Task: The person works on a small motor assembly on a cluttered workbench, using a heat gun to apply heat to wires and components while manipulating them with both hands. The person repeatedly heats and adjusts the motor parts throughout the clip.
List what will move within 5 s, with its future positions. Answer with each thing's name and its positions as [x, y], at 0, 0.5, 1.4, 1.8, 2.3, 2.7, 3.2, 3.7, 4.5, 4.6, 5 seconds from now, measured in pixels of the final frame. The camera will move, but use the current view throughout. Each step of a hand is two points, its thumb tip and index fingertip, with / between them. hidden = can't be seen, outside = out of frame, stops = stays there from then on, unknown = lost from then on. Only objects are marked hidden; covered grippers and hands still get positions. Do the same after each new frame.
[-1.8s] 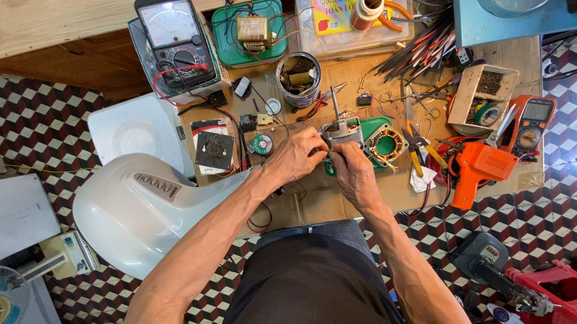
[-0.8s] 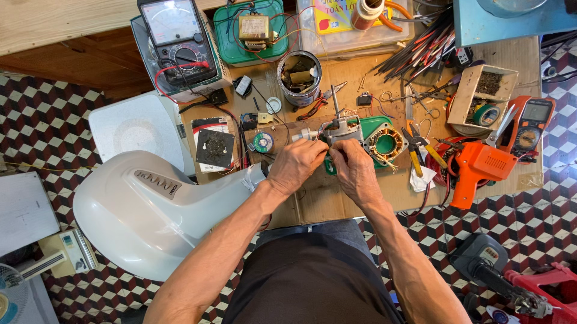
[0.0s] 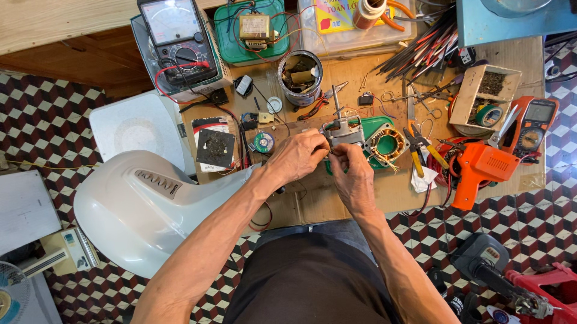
right hand: [330, 156]/[338, 148] [332, 156]/[336, 150] [338, 160]/[335, 151] [342, 151]/[330, 154] [337, 153]/[330, 159] [339, 155]/[330, 157] [334, 158]/[331, 162] [340, 156]/[333, 159] [336, 149]/[335, 159] [337, 151]/[334, 161] [336, 156]/[331, 158]

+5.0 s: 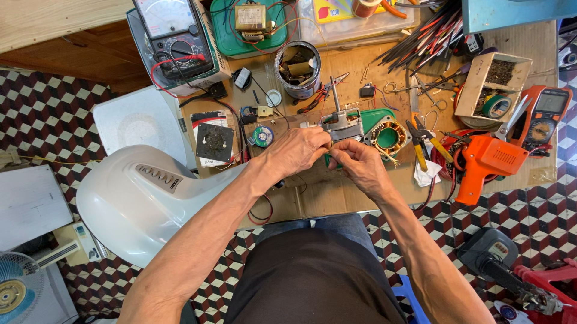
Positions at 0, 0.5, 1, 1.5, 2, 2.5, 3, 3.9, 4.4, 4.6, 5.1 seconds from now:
left hand: [324, 154]/[320, 146] [326, 149]/[321, 148] [325, 151]/[322, 146] [324, 151]/[323, 145] [323, 151]/[321, 142] [317, 150]/[322, 144] [321, 150]/[322, 143] [324, 152]/[324, 143] [322, 150]/[322, 145] [321, 147]/[321, 143] [332, 164]/[334, 139]
right hand: [335, 152]/[330, 154] [337, 156]/[340, 145] [332, 156]/[331, 147] [330, 153]/[337, 150] [339, 150]/[332, 147] [331, 155]/[337, 156] [327, 154]/[335, 148] [332, 157]/[337, 150] [332, 157]/[335, 151] [333, 165]/[336, 150] [469, 188]/[498, 190]

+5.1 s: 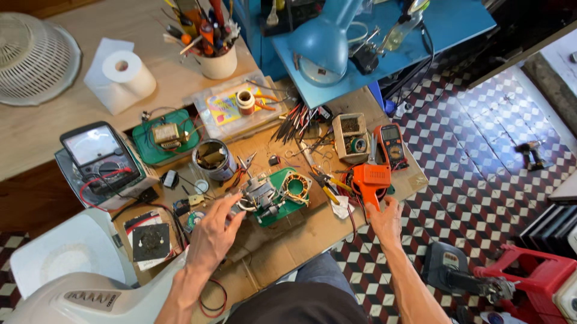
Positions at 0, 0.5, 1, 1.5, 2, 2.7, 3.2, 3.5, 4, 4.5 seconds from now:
orange soldering gun: [371, 180] [374, 174] [406, 128] [380, 126] [379, 127] [381, 125] [378, 125] [378, 125] [397, 127] [428, 161]
left hand: [242, 216]/[237, 197] [267, 227]/[254, 214] [302, 218]/[290, 208] [294, 234]/[280, 227] [299, 224]/[285, 216] [300, 227]/[286, 221] [304, 225]/[290, 219] [303, 225]/[289, 218] [301, 226]/[288, 219] [304, 229]/[295, 217]
right hand: [368, 203]/[388, 197] [362, 188]/[359, 191] [394, 142]/[392, 142] [368, 136]/[367, 144] [369, 140]/[371, 148] [370, 137]/[370, 146] [367, 138]/[367, 148] [367, 138]/[368, 148] [383, 137]/[380, 140] [403, 174]/[400, 164]

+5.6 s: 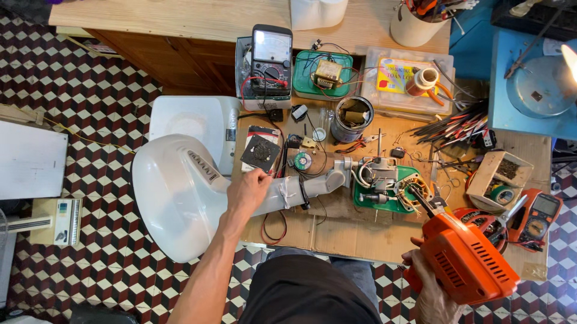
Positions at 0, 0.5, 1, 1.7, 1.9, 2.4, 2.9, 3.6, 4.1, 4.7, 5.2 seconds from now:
orange soldering gun: [462, 259] [458, 252] [448, 243] [429, 223] [431, 221] [423, 217] stops
blue-green spool of solder wire: [302, 161] [302, 161] [311, 161] [325, 161] [326, 155] stops
left hand: [270, 178]/[265, 181] [286, 150]/[283, 135] [325, 151]/[328, 147] [360, 176]/[356, 176] [359, 172]/[361, 168] [358, 174]/[354, 174] stops
right hand: [419, 253]/[432, 239] [417, 249]/[425, 239] [415, 243]/[426, 230] [399, 229]/[404, 220] [401, 228]/[406, 218] [394, 223]/[397, 219] [393, 218]/[395, 215] stops

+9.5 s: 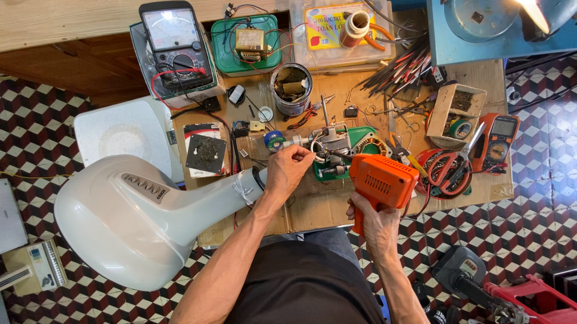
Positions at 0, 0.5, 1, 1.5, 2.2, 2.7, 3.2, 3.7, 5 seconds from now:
orange soldering gun: [381, 183] [381, 184] [399, 193] [495, 209] [484, 132] [511, 140] [492, 141] [485, 140] [534, 138]
blue-green spool of solder wire: [274, 140] [273, 139] [277, 139] [246, 153] stops
left hand: [313, 156]/[309, 156] [313, 155]/[309, 156] [309, 155]/[304, 156] [227, 150]/[223, 147] [276, 196]/[234, 183] [367, 184]/[329, 164] [383, 186]/[348, 165] [377, 191]/[343, 170] [380, 195]/[348, 173]
right hand: [356, 196]/[357, 191] [355, 196]/[358, 192] [369, 203]/[374, 191] [462, 207]/[460, 203] [464, 138]/[457, 148] [493, 146]/[482, 151] [487, 143]/[468, 144] [479, 139]/[464, 140] [518, 141]/[503, 141]

